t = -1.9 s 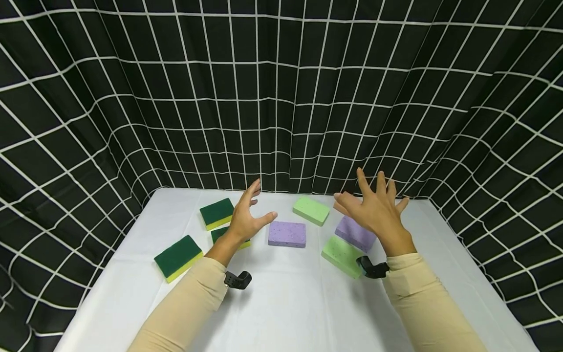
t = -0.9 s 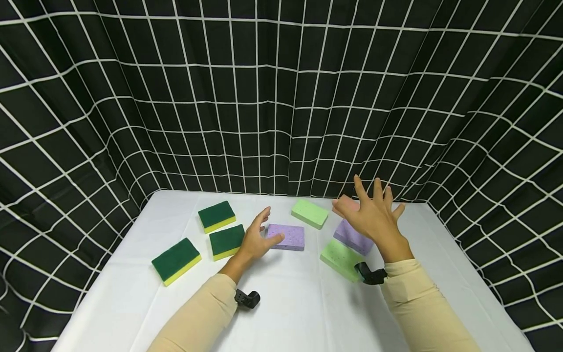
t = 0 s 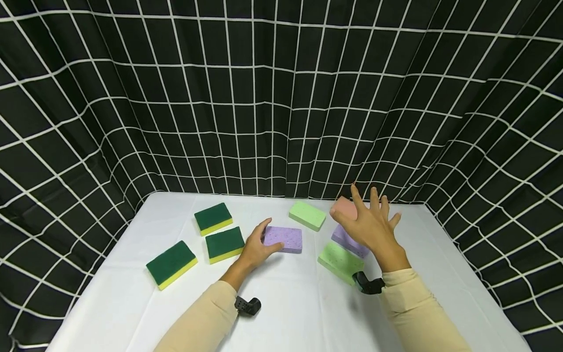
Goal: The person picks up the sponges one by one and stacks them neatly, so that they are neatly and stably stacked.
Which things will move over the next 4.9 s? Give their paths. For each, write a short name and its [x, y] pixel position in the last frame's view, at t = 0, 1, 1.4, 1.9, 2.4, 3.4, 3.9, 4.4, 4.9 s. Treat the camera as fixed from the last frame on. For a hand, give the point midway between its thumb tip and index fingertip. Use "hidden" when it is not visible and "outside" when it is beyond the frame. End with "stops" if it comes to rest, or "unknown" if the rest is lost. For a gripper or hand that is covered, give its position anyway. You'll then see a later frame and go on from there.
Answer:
right hand: [350, 197] [359, 196] [376, 196] [392, 211] [391, 227] [377, 246] [372, 254] [359, 262] [357, 268]

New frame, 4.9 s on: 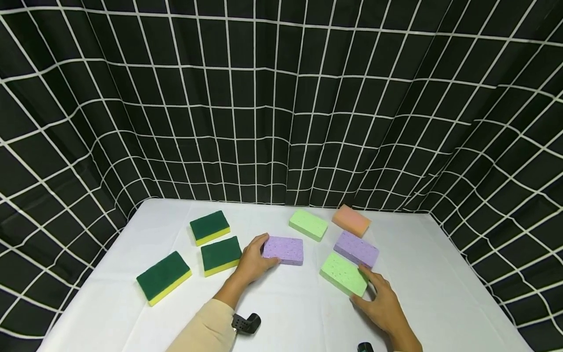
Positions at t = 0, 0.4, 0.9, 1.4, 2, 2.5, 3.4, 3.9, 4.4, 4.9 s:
light green sponge: [344, 275] [344, 271] [347, 266] [346, 257] [335, 243] [324, 237] [305, 230] [299, 231] [292, 236] [290, 241]
right hand: [362, 281] [366, 276] [370, 271] [369, 262] [360, 247] [349, 239] [328, 232] [319, 233] [312, 236] [309, 240]

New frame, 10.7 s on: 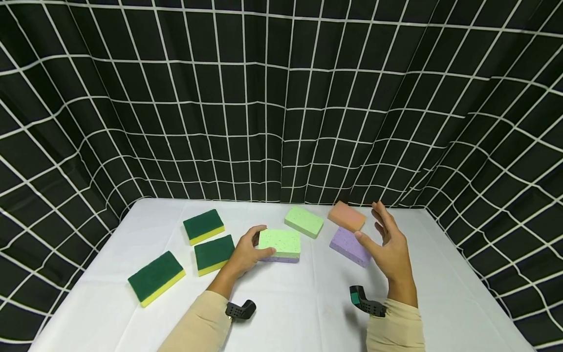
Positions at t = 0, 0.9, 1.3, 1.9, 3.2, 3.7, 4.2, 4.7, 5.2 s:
purple sponge: [351, 246] [351, 246] [351, 246] [353, 247] [369, 228] [368, 222] [361, 221] [351, 220] [339, 219]
right hand: [373, 218] [378, 228] [374, 235] [369, 247] [387, 231] [385, 227] [378, 226] [369, 224] [357, 224]

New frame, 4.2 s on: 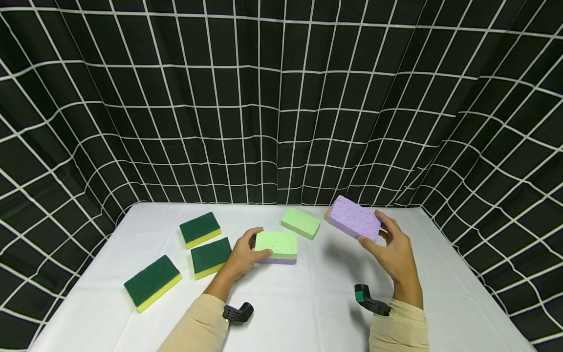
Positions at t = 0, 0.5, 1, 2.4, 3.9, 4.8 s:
purple sponge: [355, 219] [344, 219] [333, 218] [296, 220] [281, 230] [278, 236]
right hand: [373, 225] [364, 224] [352, 224] [316, 222] [299, 231] [296, 236]

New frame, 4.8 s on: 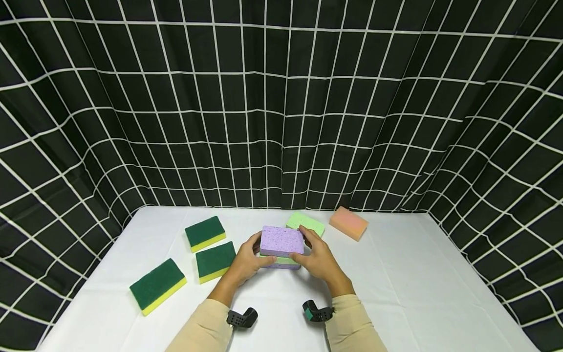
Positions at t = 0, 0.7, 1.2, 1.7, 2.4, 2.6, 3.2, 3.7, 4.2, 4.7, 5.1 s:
right hand: [301, 240] [301, 240] [301, 240] [301, 240] [303, 235] [304, 232] [322, 220] [324, 216] [323, 220] [323, 226] [323, 229]

